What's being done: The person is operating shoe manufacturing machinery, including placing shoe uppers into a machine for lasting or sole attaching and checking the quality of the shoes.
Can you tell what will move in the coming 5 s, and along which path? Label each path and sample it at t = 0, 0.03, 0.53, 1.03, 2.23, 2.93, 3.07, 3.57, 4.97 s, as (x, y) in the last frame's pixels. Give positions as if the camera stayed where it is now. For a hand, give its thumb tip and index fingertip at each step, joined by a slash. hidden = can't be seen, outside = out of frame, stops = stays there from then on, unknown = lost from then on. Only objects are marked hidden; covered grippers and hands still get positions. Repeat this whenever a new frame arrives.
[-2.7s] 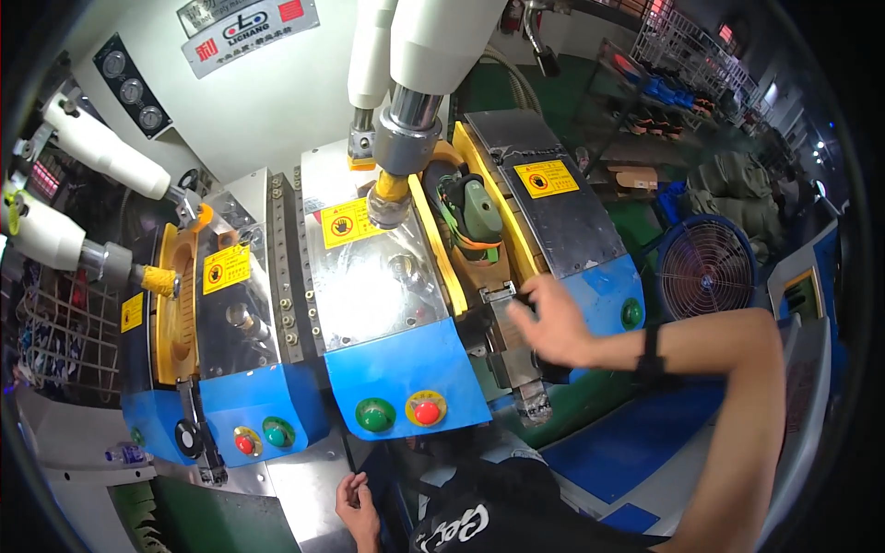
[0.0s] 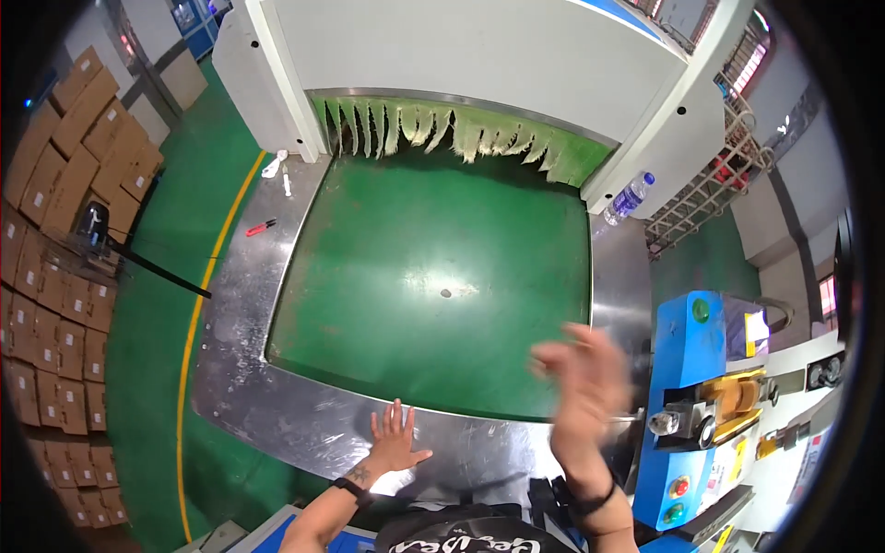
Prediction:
black, green and orange sneaker: hidden hidden hidden (548, 123) (495, 450) (615, 541) (629, 541) (744, 453) (750, 406)
left hand: (431, 454)/(408, 408) (433, 455)/(411, 409) (432, 327)/(418, 300) (435, 320)/(430, 300) (488, 386)/(494, 413) (583, 540)/(604, 520) (605, 520)/(614, 508) (558, 462)/(569, 449) (549, 458)/(561, 443)
right hand: (514, 441)/(497, 432) (504, 423)/(491, 413) (454, 291)/(452, 282) (540, 118)/(528, 117) (545, 491)/(546, 456) outside outside (741, 477)/(742, 469) (716, 450)/(738, 440)

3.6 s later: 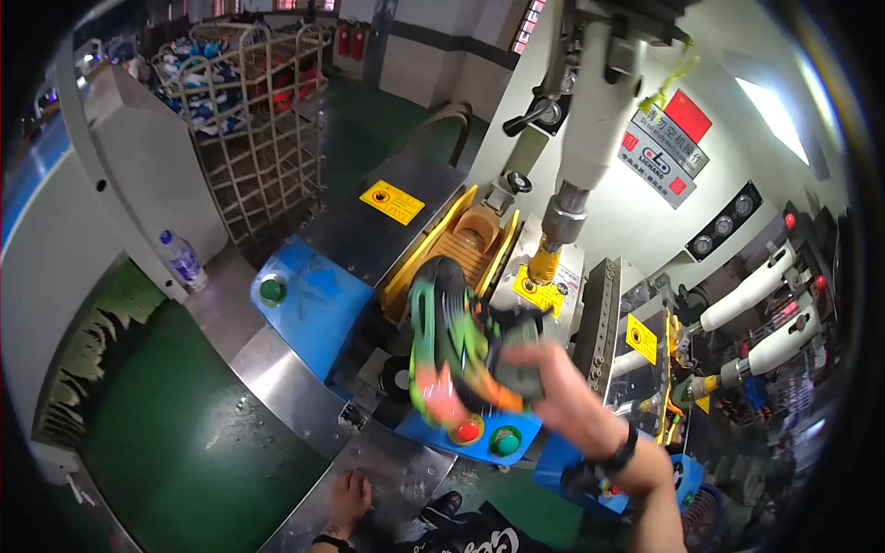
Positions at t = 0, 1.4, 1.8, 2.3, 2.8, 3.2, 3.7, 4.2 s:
black, green and orange sneaker: (678, 398) (678, 398) (678, 398) (678, 398) (678, 398) (678, 398) (678, 398) (650, 399)
black, green and orange sneaker: (467, 346) (464, 265) stops
left hand: (372, 486)/(365, 472) (366, 489)/(357, 472) (364, 483)/(357, 473) outside/(333, 539) outside/(354, 542) (339, 552)/(334, 537) outside/(357, 544) outside/(408, 549)
right hand: (509, 354)/(501, 344) (450, 357)/(471, 312) (476, 491)/(493, 451) outside/(462, 539) outside outside (622, 492)/(623, 482) (638, 403)/(649, 401)

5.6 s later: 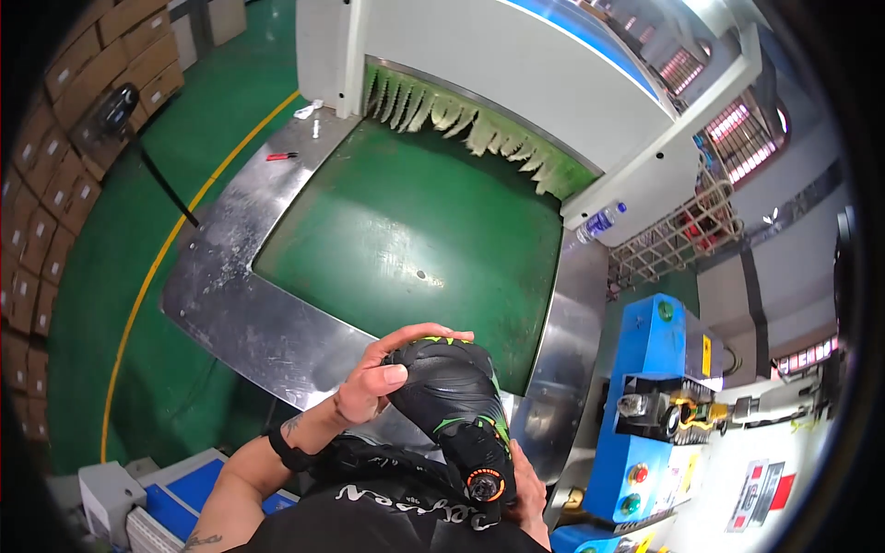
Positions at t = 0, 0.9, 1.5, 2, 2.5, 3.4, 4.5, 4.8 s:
black, green and orange sneaker: (454, 408) (439, 495) (443, 494) (451, 488) (465, 484) (463, 498) (533, 476) (566, 513)
left hand: (404, 377)/(452, 330) (354, 498)/(399, 441) (357, 489)/(402, 437) (361, 461)/(399, 426) (387, 454)/(422, 423) (401, 486)/(444, 427) (558, 426)/(566, 380) (572, 464)/(568, 445)
right hand: (481, 498)/(495, 458) (529, 519)/(538, 517) (534, 538)/(541, 536) (525, 535)/(531, 531) (526, 531)/(534, 522) (526, 545)/(532, 543) (598, 485)/(617, 459) (602, 503)/(599, 465)

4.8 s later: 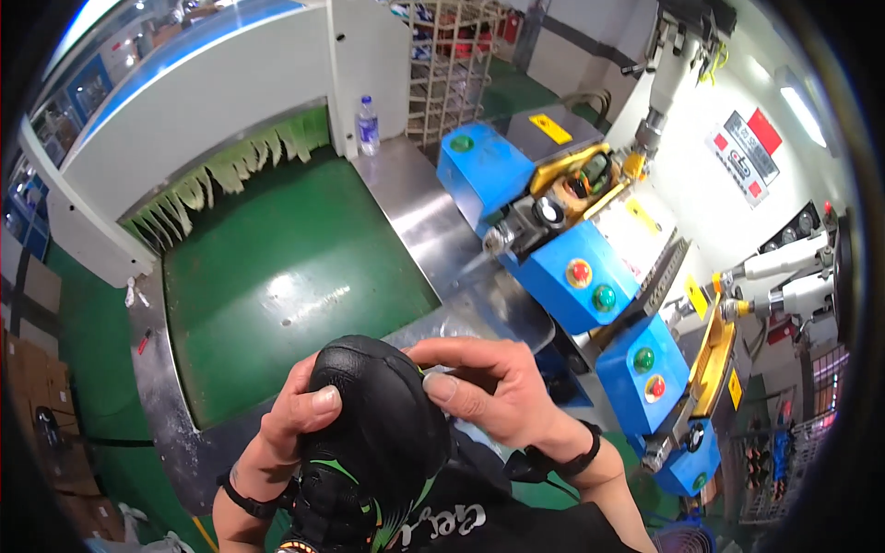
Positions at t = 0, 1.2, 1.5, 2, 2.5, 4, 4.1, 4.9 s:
black, green and orange sneaker: (366, 442) (438, 442) (438, 431) (433, 417) (429, 408) (404, 396) (407, 402) (342, 357)
left hand: (326, 397)/(377, 360) (417, 433)/(422, 404) (412, 427)/(418, 399) (407, 415)/(419, 387) (398, 407)/(412, 381) (379, 400)/(396, 375) (381, 405)/(396, 378) (304, 315)/(327, 320)
right hand: (431, 396)/(403, 358) (477, 414)/(465, 390) (474, 408)/(454, 386) (465, 397)/(429, 361) (460, 390)/(426, 360) (445, 383)/(416, 356) (447, 386)/(419, 359) (347, 443)/(370, 368)

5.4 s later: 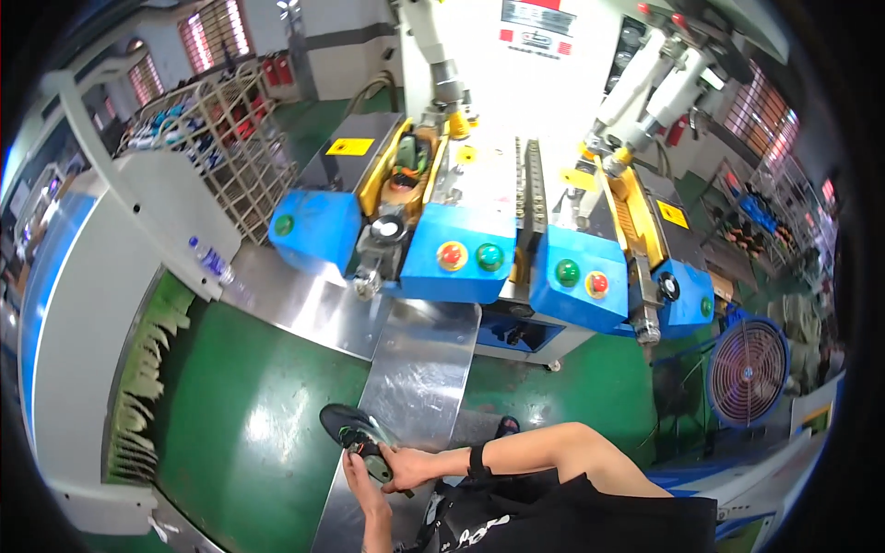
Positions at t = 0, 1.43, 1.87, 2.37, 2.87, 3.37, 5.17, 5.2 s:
black, green and orange sneaker: (359, 441) hidden (367, 444) (367, 444) (344, 438) (395, 475) hidden hidden
black, green and orange sneaker: (408, 159) (405, 159) (318, 305) (336, 512) (341, 491) (334, 489) outside outside
left hand: (368, 457)/(349, 450) (407, 149)/(406, 140) (314, 364)/(283, 346) (364, 532)/(335, 533) (385, 513)/(342, 506) (328, 517)/(310, 484) outside outside
right hand: (387, 487)/(386, 453) (611, 364)/(608, 360) (595, 434)/(586, 428) (553, 410)/(545, 403) (372, 471)/(370, 435) (417, 498)/(418, 460) outside outside

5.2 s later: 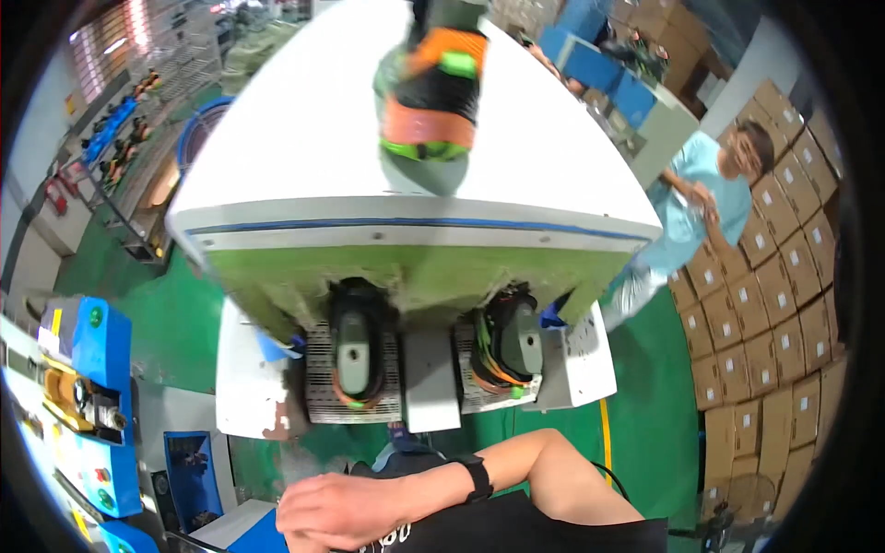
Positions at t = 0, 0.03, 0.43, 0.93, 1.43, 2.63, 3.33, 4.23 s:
left hand: (329, 492)/(318, 469) (324, 494)/(313, 472) outside outside outside outside outside outside
right hand: (312, 518)/(289, 513) (306, 533)/(284, 529) outside outside outside unknown

